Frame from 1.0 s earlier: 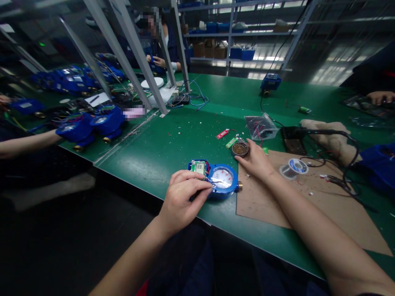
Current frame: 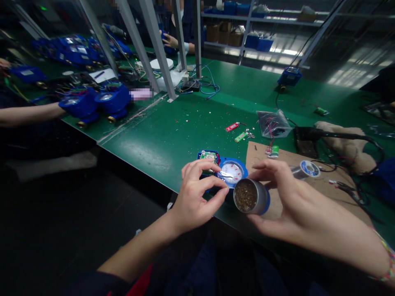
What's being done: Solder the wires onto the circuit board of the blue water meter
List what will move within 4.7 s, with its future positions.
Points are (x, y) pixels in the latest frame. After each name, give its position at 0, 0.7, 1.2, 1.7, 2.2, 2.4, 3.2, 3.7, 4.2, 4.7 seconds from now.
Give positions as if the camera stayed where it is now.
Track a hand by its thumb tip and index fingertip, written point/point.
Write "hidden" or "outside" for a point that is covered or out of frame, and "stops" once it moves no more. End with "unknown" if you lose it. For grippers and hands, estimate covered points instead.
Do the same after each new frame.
round tin of flux: (251, 197) (248, 196) (265, 195) (248, 151) stops
black soldering iron: (330, 135) (330, 135) (330, 135) (330, 135) (342, 135) (346, 136) (381, 232) (362, 223) (328, 179) (274, 185)
left hand: (225, 188)/(226, 189) (223, 187)/(224, 188) (223, 184)/(224, 185) (220, 183)/(222, 183) (219, 185)/(222, 184) (220, 186)/(223, 185) (220, 184)/(222, 181) (222, 182)/(224, 179) (231, 182)/(233, 184) (224, 182)/(228, 183)
right hand: (254, 212)/(253, 173) (250, 214)/(249, 170) (268, 212)/(267, 164) (244, 157)/(258, 141) (316, 136)/(320, 144) (328, 130)/(322, 134) (372, 214)/(359, 215) (351, 206)/(341, 208) (317, 163)/(308, 158) (249, 175)/(261, 157)

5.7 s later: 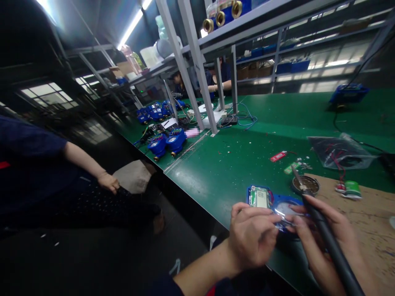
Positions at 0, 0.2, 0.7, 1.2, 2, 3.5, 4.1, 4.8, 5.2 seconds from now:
blue water meter: (276, 209) (275, 208) (273, 207) (277, 210) (288, 214) (295, 213) (301, 215) stops
black soldering iron: (327, 238) (327, 234) (322, 231) (321, 239) (386, 256) outside outside outside outside
left hand: (275, 232)/(278, 227) (276, 233)/(276, 227) (272, 233)/(271, 227) (273, 233)/(272, 227) (284, 226)/(289, 229) (293, 225)/(292, 226) (298, 226)/(294, 225) stops
right hand: (293, 222)/(306, 196) (292, 217)/(308, 194) (287, 217)/(302, 191) (284, 221)/(296, 200) (330, 227)/(349, 204) (394, 226)/(372, 228) outside/(373, 229) outside/(374, 231) (393, 230)/(371, 232)

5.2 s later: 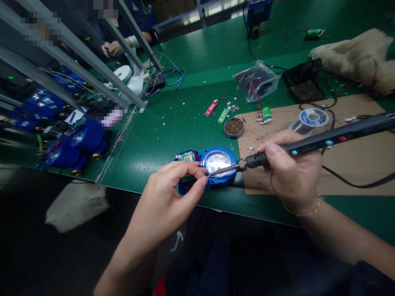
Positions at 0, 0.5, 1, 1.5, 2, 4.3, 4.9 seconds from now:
blue water meter: (209, 166) (208, 166) (209, 165) (208, 167) (208, 166) (197, 173) (181, 175)
black soldering iron: (299, 148) (299, 148) (303, 146) (329, 140) outside (343, 61) (343, 61)
left hand: (205, 181)/(204, 179) (206, 181)/(205, 179) (206, 181)/(204, 180) (207, 182)/(204, 179) (205, 185)/(202, 178) (183, 182)/(187, 179) (181, 187)/(182, 187)
right hand: (265, 145)/(256, 154) (265, 146)/(256, 154) (275, 141)/(262, 148) (309, 125)/(296, 128) outside (200, 181)/(192, 171) (193, 181)/(189, 179)

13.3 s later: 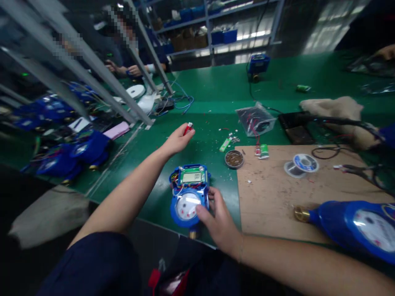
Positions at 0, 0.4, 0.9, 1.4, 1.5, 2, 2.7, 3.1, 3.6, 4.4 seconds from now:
blue water meter: (190, 195) (185, 199) (185, 198) (174, 200) (173, 200) (171, 201) (171, 200) stops
small red battery with connector: (188, 128) (144, 192) (160, 210) (160, 203) (159, 203) (159, 204) (160, 202) (158, 200) stops
left hand: (194, 133)/(191, 136) (126, 184)/(147, 192) (130, 210)/(145, 216) (128, 207)/(141, 212) (127, 207)/(140, 212) (128, 206)/(139, 214) (129, 204)/(139, 212) (127, 203)/(137, 211) stops
right hand: (196, 208)/(202, 191) (191, 206)/(198, 192) (191, 199)/(192, 189) (174, 203)/(184, 191) (174, 203)/(184, 190) (168, 205)/(183, 191) (171, 204)/(183, 192) stops

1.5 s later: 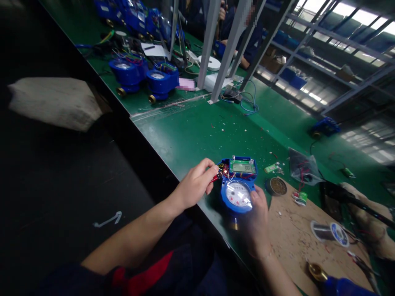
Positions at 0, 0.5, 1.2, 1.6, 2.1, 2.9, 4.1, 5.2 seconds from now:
small red battery with connector: (216, 177) (216, 177) (217, 177) (217, 174) (215, 171) (216, 171) (218, 172) (236, 138)
left hand: (218, 166)/(215, 175) (218, 166)/(214, 176) (220, 164)/(215, 175) (219, 162)/(215, 173) (218, 160)/(212, 170) (218, 161)/(213, 171) (220, 161)/(215, 172) (239, 131)/(237, 140)
right hand: (252, 192)/(246, 184) (250, 190)/(245, 184) (253, 191)/(246, 185) (251, 191)/(246, 185) (252, 192)/(247, 186) (252, 192)/(246, 185) (252, 192)/(247, 185) (261, 196)/(250, 186)

